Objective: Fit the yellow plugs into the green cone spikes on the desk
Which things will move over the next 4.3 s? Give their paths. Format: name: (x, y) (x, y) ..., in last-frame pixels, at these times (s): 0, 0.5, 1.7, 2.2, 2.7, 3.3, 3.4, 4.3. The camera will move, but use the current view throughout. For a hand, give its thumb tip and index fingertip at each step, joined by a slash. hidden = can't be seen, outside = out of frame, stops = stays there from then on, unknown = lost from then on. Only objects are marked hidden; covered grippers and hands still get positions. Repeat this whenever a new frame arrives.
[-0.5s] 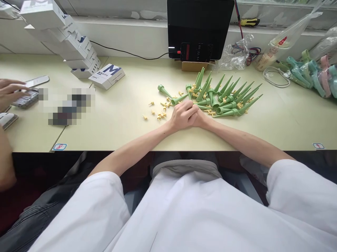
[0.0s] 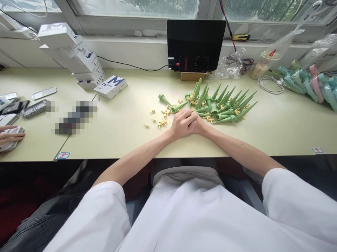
green cone spike: (178, 107) (178, 107) (174, 105) (173, 105) (172, 98) (178, 112) (179, 112) (174, 74)
small yellow plug: hidden hidden (178, 108) (180, 108) (180, 108) (185, 104) (185, 105) hidden
left hand: (195, 117)/(197, 120) (185, 114)/(189, 117) (172, 116)/(177, 112) (170, 112)/(174, 111) (171, 107)/(171, 105) (176, 119)/(178, 120) (177, 120)/(179, 120) (168, 109)/(169, 113)

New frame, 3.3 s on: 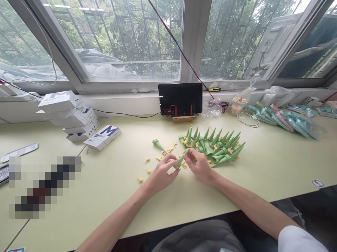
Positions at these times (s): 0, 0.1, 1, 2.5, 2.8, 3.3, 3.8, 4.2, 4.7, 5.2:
green cone spike: (180, 162) (180, 162) (172, 128) (179, 136) stops
green cone spike: (183, 141) (183, 141) (183, 141) hidden hidden (165, 156) (165, 163) (166, 163) (167, 163) (169, 163)
small yellow plug: (185, 153) (185, 155) hidden hidden hidden hidden (182, 137) stops
left hand: (178, 168)/(180, 169) (178, 168)/(181, 169) (168, 157)/(169, 160) (164, 156)/(166, 160) (165, 156)/(167, 159) (160, 151)/(162, 145) (168, 154)/(169, 151) stops
right hand: (185, 156)/(184, 157) (185, 158)/(185, 159) (174, 124)/(174, 126) (178, 145)/(175, 146) (176, 147)/(173, 147) (163, 149)/(163, 148) (174, 156)/(170, 149) (186, 158)/(179, 158) (178, 158)/(171, 159) (179, 157)/(174, 156)

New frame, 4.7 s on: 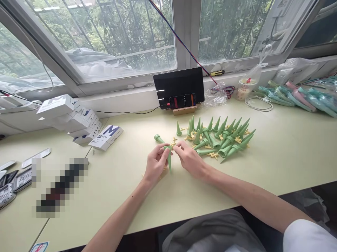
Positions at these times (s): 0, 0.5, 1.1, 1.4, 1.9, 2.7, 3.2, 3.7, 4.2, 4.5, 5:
small yellow plug: (173, 147) (174, 150) (174, 150) (174, 150) (173, 149) (173, 154) stops
right hand: (180, 152)/(173, 154) (180, 151)/(174, 151) (178, 151)/(175, 151) (177, 151)/(176, 152) (176, 151)/(172, 152) (175, 151)/(176, 160) stops

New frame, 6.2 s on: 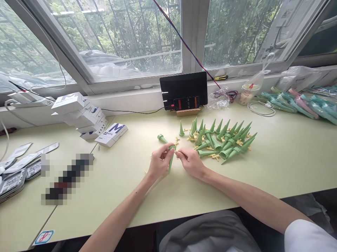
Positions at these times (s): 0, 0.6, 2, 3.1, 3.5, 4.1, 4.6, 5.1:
green cone spike: (171, 157) (172, 158) (172, 152) (173, 152) (172, 152) (172, 151) (171, 152) (174, 151)
left hand: (175, 150)/(175, 147) (175, 150)/(176, 147) (177, 155)/(175, 141) stops

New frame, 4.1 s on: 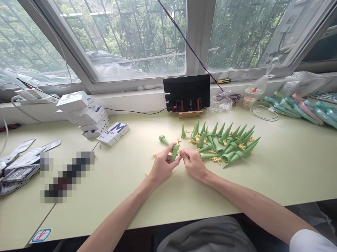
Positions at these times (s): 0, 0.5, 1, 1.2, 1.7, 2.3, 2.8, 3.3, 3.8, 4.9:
green cone spike: (175, 153) (174, 153) (177, 152) (176, 158) (176, 158) (166, 152) (176, 165) (177, 180) stops
left hand: (180, 157)/(179, 146) (179, 157)/(178, 146) (180, 156)/(179, 143) (178, 152)/(181, 145) (178, 151)/(182, 147) (167, 142)/(165, 142) (178, 154)/(176, 153) (179, 154)/(179, 153) (151, 137)/(154, 145) (153, 138)/(155, 146)
right hand: (181, 151)/(186, 161) (180, 151)/(185, 161) (180, 151)/(184, 162) (180, 151)/(184, 162) (182, 151)/(183, 163) (177, 156)/(172, 153) (187, 147)/(181, 145) (185, 148)/(179, 147) (168, 171)/(166, 173) (160, 158)/(155, 152)

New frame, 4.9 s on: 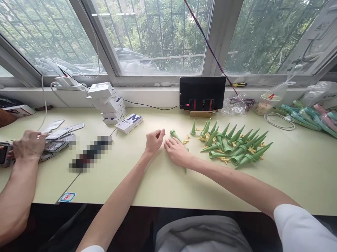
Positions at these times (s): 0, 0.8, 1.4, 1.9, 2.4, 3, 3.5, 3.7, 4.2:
green cone spike: (186, 170) (186, 170) (196, 149) (195, 148) (194, 147) (194, 147) (195, 142) (194, 142) (190, 146)
bunch of small yellow plugs: hidden (185, 144) (189, 136) stops
left hand: (165, 130)/(165, 138) (176, 144)/(177, 144) (184, 146)/(184, 150) (183, 143)/(183, 144) (185, 144)/(185, 145) (189, 145)/(190, 146) (193, 148)/(194, 140) (193, 148)/(195, 140) (189, 146)/(193, 141)
right hand: (169, 150)/(165, 143) (187, 142)/(182, 141) (188, 155)/(187, 160) (190, 155)/(187, 158) (193, 149)/(189, 143) (193, 146)/(190, 144) (200, 143)/(194, 139) (200, 143)/(194, 141) (203, 141)/(198, 141)

